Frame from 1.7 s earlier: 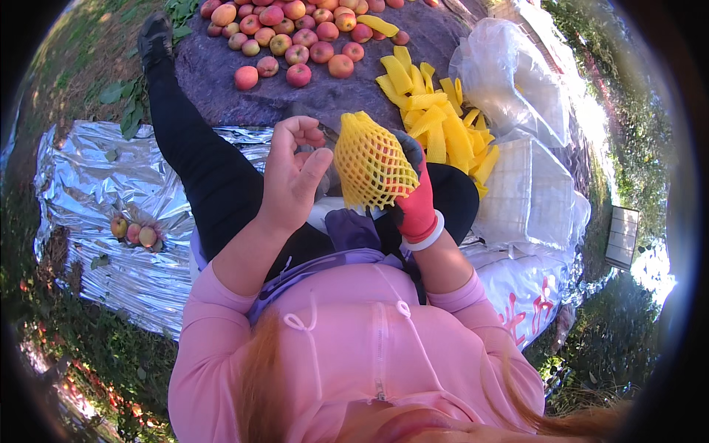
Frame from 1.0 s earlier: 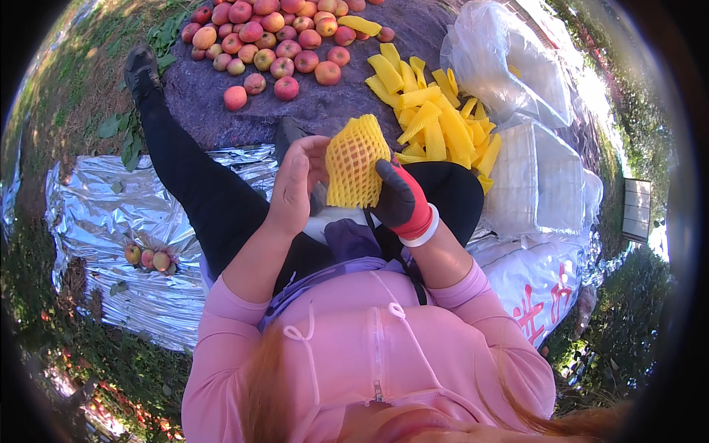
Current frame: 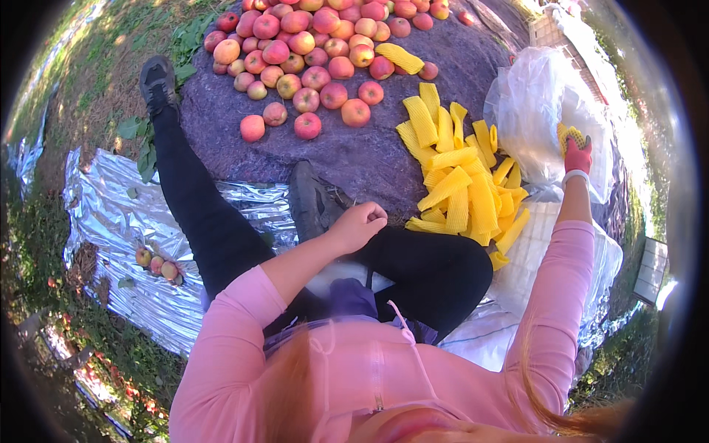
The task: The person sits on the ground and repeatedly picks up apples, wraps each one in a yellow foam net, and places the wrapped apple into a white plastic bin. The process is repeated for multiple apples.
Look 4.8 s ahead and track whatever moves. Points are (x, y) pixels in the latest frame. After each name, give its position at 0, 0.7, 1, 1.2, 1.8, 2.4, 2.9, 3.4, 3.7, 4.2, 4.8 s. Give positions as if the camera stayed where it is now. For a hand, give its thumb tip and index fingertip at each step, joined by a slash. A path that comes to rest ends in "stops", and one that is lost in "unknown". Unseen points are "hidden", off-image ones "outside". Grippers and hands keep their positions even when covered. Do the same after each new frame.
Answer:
yellow foam net: hidden (431, 213) (405, 273) (405, 304) (338, 317) (304, 278) (313, 240) (355, 250) (336, 303) (299, 385) (294, 381)
pink-red apple: (253, 127) (253, 127) (253, 127) (253, 127) (253, 127) (253, 127) (253, 127) (263, 128) (280, 232) (325, 295) (312, 330)
left hand: (385, 221)/(386, 217) (382, 208)/(377, 199) (375, 244)/(373, 241) (380, 253)/(380, 244) (355, 231)/(357, 224) (363, 227)/(359, 221) (303, 156)/(298, 137) (269, 150)/(262, 116) (273, 274)/(280, 195) (295, 273)/(339, 274) (304, 312)/(346, 309)
right hand: (570, 136)/(588, 138) (451, 204)/(455, 176) (434, 236)/(428, 196) (409, 247)/(442, 201) (391, 250)/(386, 238) (388, 242)/(362, 228) (405, 232)/(356, 226) (402, 235)/(375, 227) (384, 257)/(357, 246) (334, 326)/(345, 275) (330, 350)/(309, 306)

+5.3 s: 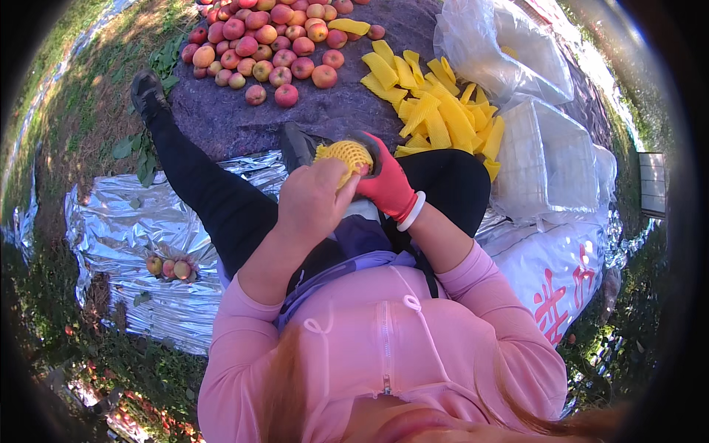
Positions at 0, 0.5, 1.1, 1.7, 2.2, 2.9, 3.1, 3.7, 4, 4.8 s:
yellow foam net: (342, 158) (352, 154) (498, 59) (506, 46) stops
pink-red apple: (350, 167) (360, 156) (499, 61) (506, 48) hidden hidden hidden hidden hidden hidden
small pale red apple: (256, 95) (256, 95) (256, 95) (256, 95) (256, 95) (256, 95) (256, 95) (254, 95) (257, 96) (160, 224)
yellow foam net: hidden hidden hidden (359, 142) (372, 167) (360, 154) (342, 163) (365, 135) (378, 148) (391, 161)
left hand: (352, 183)/(338, 177) (338, 150)/(337, 130) (359, 137)/(360, 122) (361, 134)/(357, 118) (371, 135)/(370, 114) (340, 122)/(342, 124) (349, 129)/(349, 127) (271, 92)/(257, 96) (270, 91)/(250, 102) (165, 214)/(155, 223)
right hand: (347, 185)/(357, 136) (396, 154)/(364, 126) (498, 63)/(509, 57) (502, 49)/(516, 51) (385, 139)/(379, 123) (357, 176)/(353, 142) (373, 146)/(344, 143) (409, 125)/(368, 124) (402, 144)/(380, 140) (410, 150)/(392, 146)

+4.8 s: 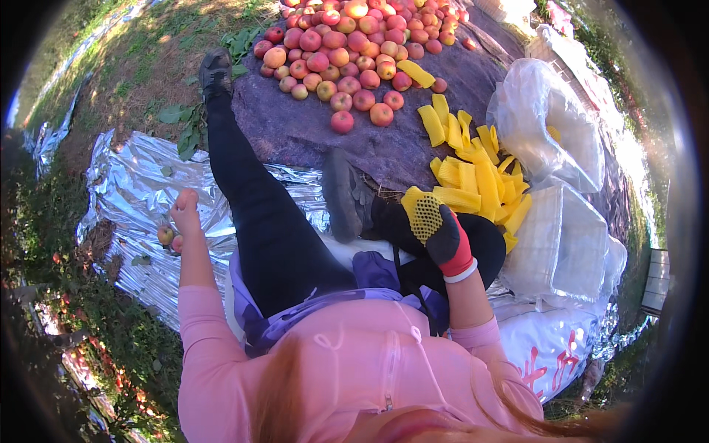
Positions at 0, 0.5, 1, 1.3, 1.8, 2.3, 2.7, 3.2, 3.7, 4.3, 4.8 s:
yellow foam net: (422, 213) (409, 209) (407, 208) (404, 208) (405, 206) (406, 207) (410, 201) (412, 201) (418, 193) (411, 199) (410, 195)
small yellow-green apple: (299, 92) (299, 92) (299, 92) (298, 88) (283, 108) (297, 148) (195, 243) (190, 247) stops
small pink apple: (288, 84) (288, 84) (297, 93) (302, 98) (298, 116) (263, 144) (182, 237) (195, 262) stops
yellow-red apple: (326, 91) (326, 91) (326, 91) (326, 91) (326, 91) (326, 91) (326, 91) (326, 91) (326, 91) (313, 110) (302, 128)
left hand: (195, 192)/(181, 197) (195, 154)/(183, 150) (303, 89)/(286, 75) (309, 103)/(297, 82) (306, 124)/(296, 113) (232, 137)/(279, 131) (171, 232)/(184, 230) (174, 275)/(187, 270) (169, 138)/(176, 137) (335, 91)/(328, 87) (306, 126)/(302, 123)
right hand: (442, 208)/(427, 199) (427, 203)/(412, 196) (430, 203)/(410, 200) (426, 203)/(407, 201) (424, 202)/(406, 197) (429, 200)/(412, 194) (436, 190)/(415, 188) (438, 189)/(417, 188) (443, 185)/(422, 181) (437, 197)/(417, 192) (435, 195)/(418, 188)

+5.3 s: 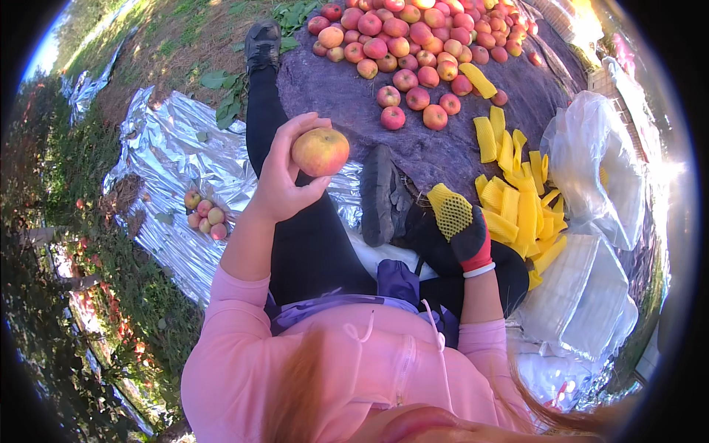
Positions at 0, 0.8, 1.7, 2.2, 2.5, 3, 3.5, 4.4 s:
red apple: (392, 117) (392, 117) (392, 117) (392, 117) (392, 117) (392, 117) (392, 117) (379, 136)
yellow-red apple: (320, 152) hidden hidden (222, 216) stops
red and yellow apple: (388, 96) (388, 96) (357, 110) (306, 154) (243, 168) (190, 212) stops
left hand: (327, 178)/(314, 114) (223, 168)/(207, 159) (341, 91)/(373, 110) (315, 166)/(311, 124) (249, 172)/(239, 154) (231, 215)/(232, 214) (350, 125)/(350, 118) (387, 158)/(378, 117)

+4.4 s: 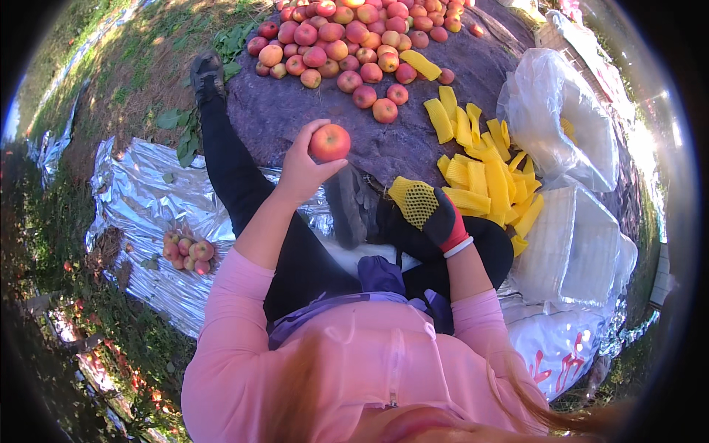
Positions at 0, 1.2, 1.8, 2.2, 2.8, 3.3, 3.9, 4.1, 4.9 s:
yellow foam net: (413, 200) (401, 218) (398, 222) (351, 262) (382, 221) (562, 219) (567, 253) (568, 261) (568, 261)
red apple: (329, 143) (365, 247) (361, 250) (347, 302) (390, 244) (563, 225) (573, 267) (574, 279) hidden
left hand: (342, 162)/(325, 125) (364, 255)/(372, 212) (374, 272)/(373, 218) (341, 201)/(361, 196) (370, 237)/(355, 233) (367, 232)/(368, 225) (430, 206)/(437, 202) (443, 194)/(446, 192) (398, 211)/(403, 182)
right hand: (438, 189)/(418, 186) (370, 265)/(379, 222) (364, 271)/(377, 224) (372, 333)/(356, 256) (387, 255)/(403, 201) (557, 225)/(574, 212) (567, 251)/(579, 247) (510, 243)/(519, 230) (405, 218)/(409, 188)

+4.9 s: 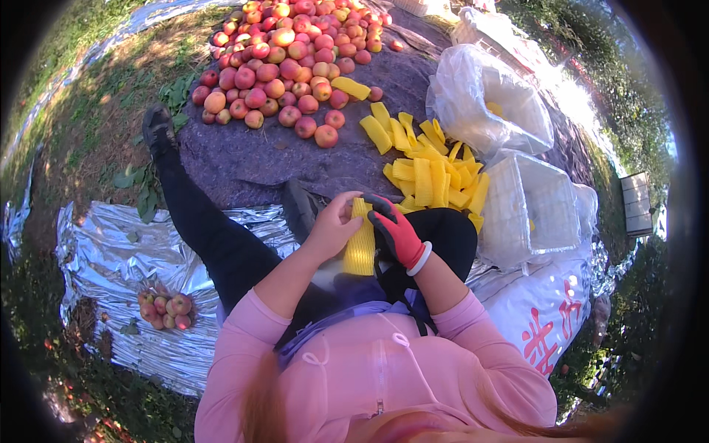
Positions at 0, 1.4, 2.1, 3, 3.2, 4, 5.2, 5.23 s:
pale red apple: (289, 116) (289, 116) (289, 116) (289, 116) (289, 116) hidden (261, 142) (262, 143)
red apple: (305, 126) (305, 126) (305, 126) (305, 126) (305, 126) (305, 126) (283, 167) (286, 163)
yellow foam net: (359, 237) (330, 193) (347, 206) (343, 172) (341, 179) stops
yellow foam net: (350, 87) (350, 87) (361, 147) (352, 158) stops
yellow-red apple: (321, 91) (321, 91) (321, 91) (139, 208) (150, 302) hidden hidden hidden
left hand: (359, 219)/(357, 192) (354, 161)/(355, 162) (346, 125)/(351, 113) (153, 200)/(138, 207) (163, 298)/(154, 293) (304, 121)/(290, 110) (257, 131)/(265, 138) (252, 134)/(266, 140)
right hand: (367, 223)/(364, 196) (355, 198)/(340, 195) (373, 206)/(357, 200) (357, 200)/(348, 189) (355, 193)/(344, 187) (360, 191)/(350, 189) stops

